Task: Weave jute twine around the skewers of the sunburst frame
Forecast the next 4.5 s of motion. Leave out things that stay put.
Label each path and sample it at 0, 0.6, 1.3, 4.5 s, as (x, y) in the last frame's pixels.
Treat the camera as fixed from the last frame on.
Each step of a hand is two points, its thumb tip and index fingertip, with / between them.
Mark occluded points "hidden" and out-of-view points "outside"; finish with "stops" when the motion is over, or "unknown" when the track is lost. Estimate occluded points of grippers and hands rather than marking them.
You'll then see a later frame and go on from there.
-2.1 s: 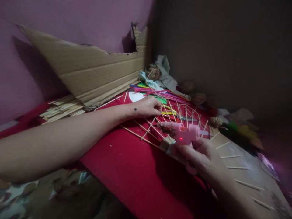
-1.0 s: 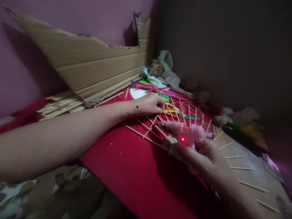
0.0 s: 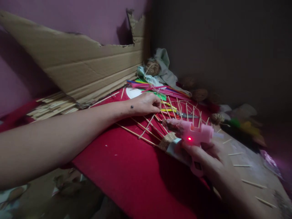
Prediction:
pink hot glue gun: (193, 134) (183, 134) (184, 134) hidden
sunburst frame of skewers: (175, 135) (173, 138) (173, 137) (187, 138)
left hand: (158, 111)/(158, 113) (158, 112)/(158, 113) (158, 112)/(159, 113) (147, 120)/(147, 123)
right hand: (183, 142)/(174, 141) (173, 142)/(166, 130) (175, 143)/(167, 133) (252, 179)/(244, 168)

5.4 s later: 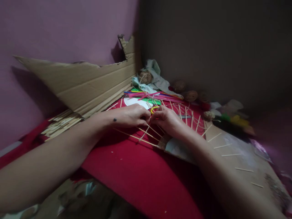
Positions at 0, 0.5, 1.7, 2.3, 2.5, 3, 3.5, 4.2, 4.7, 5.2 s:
sunburst frame of skewers: (177, 136) (176, 136) (181, 133) (183, 132) (183, 133) (181, 133) (184, 133) (184, 134) (182, 134) (181, 134)
jute twine strand: (150, 121) (150, 120) (158, 121) (164, 115) (157, 106) (148, 106) (162, 113) (166, 121) (160, 121) (158, 122)
left hand: (146, 124)/(146, 127) (150, 125)/(147, 126) (152, 123)/(153, 126) (152, 124)/(152, 127) (153, 124)/(152, 127) (153, 125)/(153, 128) (153, 125)/(153, 128) (155, 126)/(155, 122) (154, 125)/(158, 116) (152, 125)/(155, 117)
right hand: (152, 122)/(150, 123) (152, 121)/(149, 123) (165, 120)/(163, 122) (186, 104)/(188, 109) (164, 91)/(166, 96) (144, 95)/(141, 96) (181, 100)/(180, 103) (188, 116)/(183, 111) (166, 119)/(165, 121) (166, 121)/(164, 123)

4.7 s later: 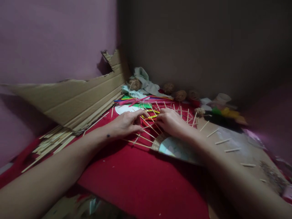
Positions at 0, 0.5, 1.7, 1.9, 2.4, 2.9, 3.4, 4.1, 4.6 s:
sunburst frame of skewers: (172, 134) (172, 134) (170, 133) (170, 133) (170, 136) (167, 138) (166, 139) (168, 139) (166, 137)
jute twine strand: (151, 125) (149, 125) (147, 124) (147, 124) (146, 125) (145, 125) (144, 126) (146, 125) (139, 128)
left hand: (144, 129)/(147, 120) (142, 130)/(145, 122) (141, 127)/(143, 124) (139, 118)/(139, 119) (134, 98)/(132, 104) (142, 127)/(145, 129) (140, 128)/(145, 127) (141, 130)/(142, 126) (141, 127)/(140, 125)
right hand: (156, 122)/(157, 124) (157, 123)/(155, 126) (154, 121)/(158, 124) (154, 121)/(158, 124) (152, 124)/(154, 126) (146, 127)/(151, 131) (149, 128)/(149, 131) (159, 106)/(149, 97) unknown

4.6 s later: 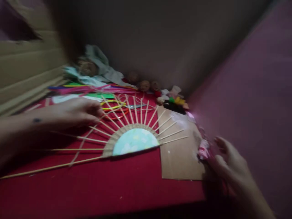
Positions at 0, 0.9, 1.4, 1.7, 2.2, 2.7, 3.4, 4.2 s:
pink hot glue gun: (204, 150) (165, 135) (128, 122) (123, 122) (120, 122) (120, 122) (123, 122) (127, 122)

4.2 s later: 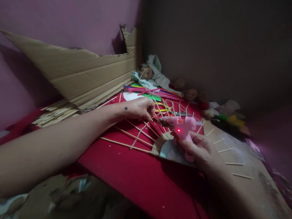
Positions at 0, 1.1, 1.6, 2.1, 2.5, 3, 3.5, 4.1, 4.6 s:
pink hot glue gun: (182, 127) hidden hidden (285, 215) stops
sunburst frame of skewers: (171, 135) (174, 134) (177, 134) (177, 134) (175, 135) stops
jute twine strand: (149, 122) (150, 120) (151, 120) (150, 120) (153, 117) (153, 119) stops

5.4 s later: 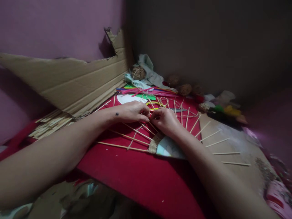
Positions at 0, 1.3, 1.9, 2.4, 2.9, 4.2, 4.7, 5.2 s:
sunburst frame of skewers: (169, 134) (169, 132) (170, 133) (172, 132) (174, 134) (177, 137) stops
jute twine strand: (149, 119) (152, 117) (154, 121) (155, 119) (158, 120) (158, 111) (145, 102) (150, 101)
left hand: (148, 121)/(148, 120) (149, 121)/(147, 123) (146, 120)/(144, 120) (145, 117)/(151, 120) (154, 123)/(149, 127) (148, 123)/(147, 127) (151, 123)/(149, 128) (151, 123)/(149, 128)
right hand: (152, 119)/(150, 120) (160, 118)/(153, 116) (166, 120)/(164, 122) (169, 118)/(164, 117) (168, 118)/(164, 112) (170, 103)/(168, 105) (144, 90)/(140, 93) (152, 84)/(150, 88)

